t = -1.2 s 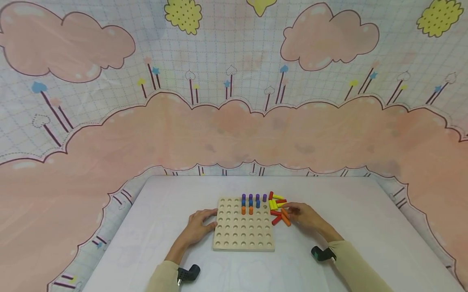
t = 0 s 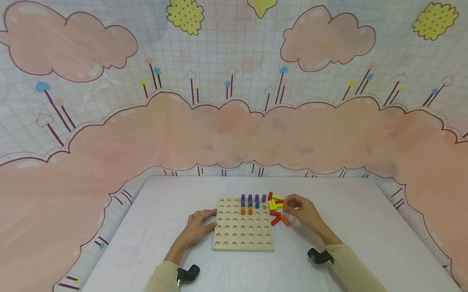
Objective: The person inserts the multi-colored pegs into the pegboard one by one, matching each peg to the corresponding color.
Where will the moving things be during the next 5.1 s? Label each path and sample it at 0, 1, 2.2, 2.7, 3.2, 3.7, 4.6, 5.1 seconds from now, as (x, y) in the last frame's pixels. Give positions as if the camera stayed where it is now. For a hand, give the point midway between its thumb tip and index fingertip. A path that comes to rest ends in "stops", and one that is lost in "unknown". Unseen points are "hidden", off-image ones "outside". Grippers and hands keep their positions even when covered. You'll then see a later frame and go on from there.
orange peg: (286, 204) (266, 202) (259, 208) stops
right hand: (279, 205) (261, 203) (254, 209) (255, 209) (263, 202) (275, 204) (278, 213) (279, 213)

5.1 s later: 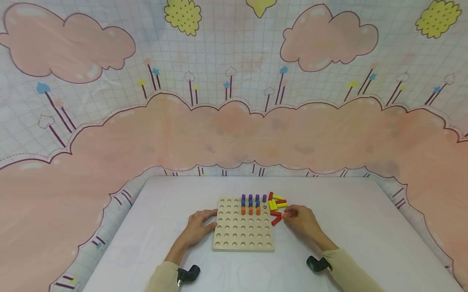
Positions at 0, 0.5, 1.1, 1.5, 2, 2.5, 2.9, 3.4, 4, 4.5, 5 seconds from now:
orange peg: (285, 216) (290, 209) (287, 204) (279, 205) (271, 207) (267, 208) (267, 210) stops
right hand: (279, 216) (284, 209) (281, 205) (272, 205) (265, 207) (262, 209) (262, 211) (264, 209) (273, 200) (280, 195) (282, 198)

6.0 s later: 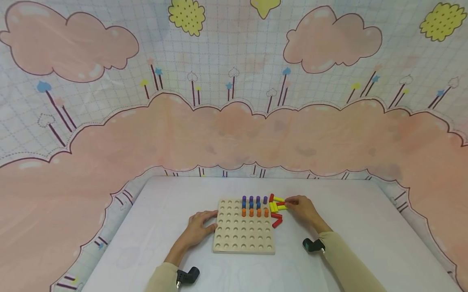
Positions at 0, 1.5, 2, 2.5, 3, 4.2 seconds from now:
red peg: (282, 204) (290, 201) (288, 201) (281, 203) (268, 209) (249, 216)
right hand: (281, 204) (287, 198) (284, 199) (277, 200) (263, 207) (243, 214)

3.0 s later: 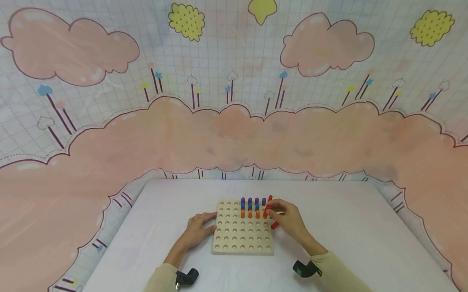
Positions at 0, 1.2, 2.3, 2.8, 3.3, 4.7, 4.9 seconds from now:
red peg: (267, 209) (248, 217) (244, 218) stops
right hand: (262, 208) (242, 215) (238, 217) (238, 218) (241, 216) (268, 206) (271, 207)

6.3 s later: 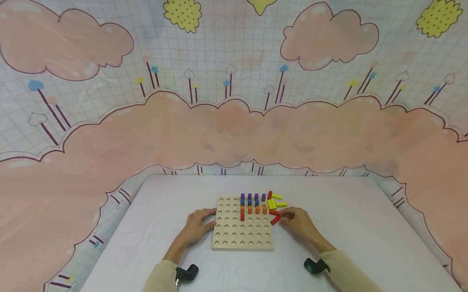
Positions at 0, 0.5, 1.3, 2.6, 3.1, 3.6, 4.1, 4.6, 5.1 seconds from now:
red peg: (276, 220) (276, 221) (281, 218) (266, 210) (255, 213) (250, 215) stops
right hand: (274, 218) (273, 221) (278, 217) (262, 208) (251, 211) (246, 213) (245, 214) (246, 215) (253, 207)

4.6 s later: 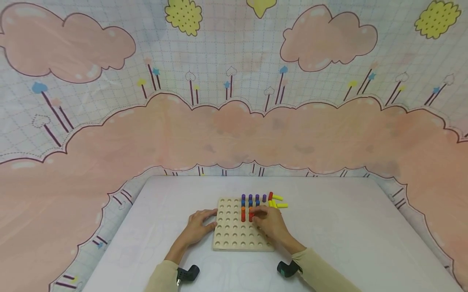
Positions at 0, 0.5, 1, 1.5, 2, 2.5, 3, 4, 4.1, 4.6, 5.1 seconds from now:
right hand: (247, 215) (254, 208) (264, 204) (272, 205) (274, 210) (275, 213) (275, 215) (280, 208) (281, 206) (276, 204) (262, 209)

